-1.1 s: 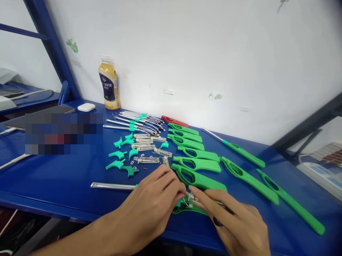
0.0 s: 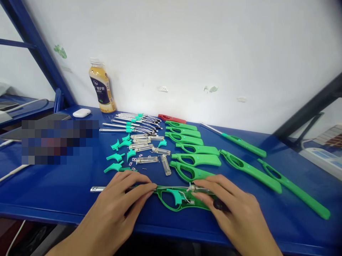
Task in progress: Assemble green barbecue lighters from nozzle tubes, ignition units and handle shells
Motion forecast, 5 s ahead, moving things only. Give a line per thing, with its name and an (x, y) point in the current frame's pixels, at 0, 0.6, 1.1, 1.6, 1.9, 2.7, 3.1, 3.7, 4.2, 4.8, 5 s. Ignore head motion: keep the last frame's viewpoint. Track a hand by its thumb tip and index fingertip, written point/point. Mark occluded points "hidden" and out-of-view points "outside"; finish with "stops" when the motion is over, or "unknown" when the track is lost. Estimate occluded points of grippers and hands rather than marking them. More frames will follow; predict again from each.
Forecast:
green lighter body with metal nozzle tube: (165, 196) (165, 196) (161, 199) (162, 198) (161, 198) (160, 198) (160, 197) (170, 201) (171, 200) (174, 200) (174, 197)
screwdriver with dark red handle: (220, 205) (216, 204) (214, 207) stops
left hand: (148, 187)/(161, 188) (151, 184)/(161, 195) (151, 187)/(152, 200) (148, 187)/(152, 201) (145, 190)/(156, 198) (139, 190)/(157, 192) (134, 192)/(165, 184) (172, 200)/(178, 197) (174, 200)/(180, 197) (171, 199)/(182, 198) (170, 200)/(186, 198)
right hand: (198, 192)/(195, 186) (198, 193)/(193, 188) (194, 198)/(188, 192) (196, 198)/(187, 193) (194, 197)/(187, 191) (199, 196)/(184, 191) (202, 196)/(183, 192) (199, 196)/(183, 189) (195, 196)/(182, 189) stops

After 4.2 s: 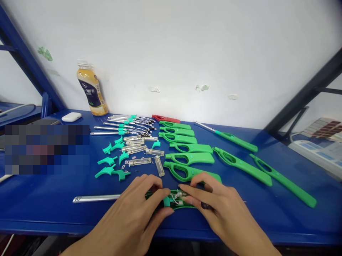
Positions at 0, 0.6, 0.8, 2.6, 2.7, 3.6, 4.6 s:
green lighter body with metal nozzle tube: (165, 201) (168, 201) (167, 198) (154, 201) (151, 200) (151, 200) (148, 207)
green handle shell cover: (285, 182) (285, 182) (285, 182) hidden hidden (177, 202) (175, 210)
screwdriver with dark red handle: (206, 206) (207, 205) (206, 205) hidden hidden (211, 225) (212, 228)
left hand: (167, 201)/(173, 197) (164, 200)/(175, 198) (163, 201)/(179, 198) (148, 199)/(162, 186) (137, 196)/(155, 184) (130, 193)/(154, 191) (120, 202)/(139, 198)

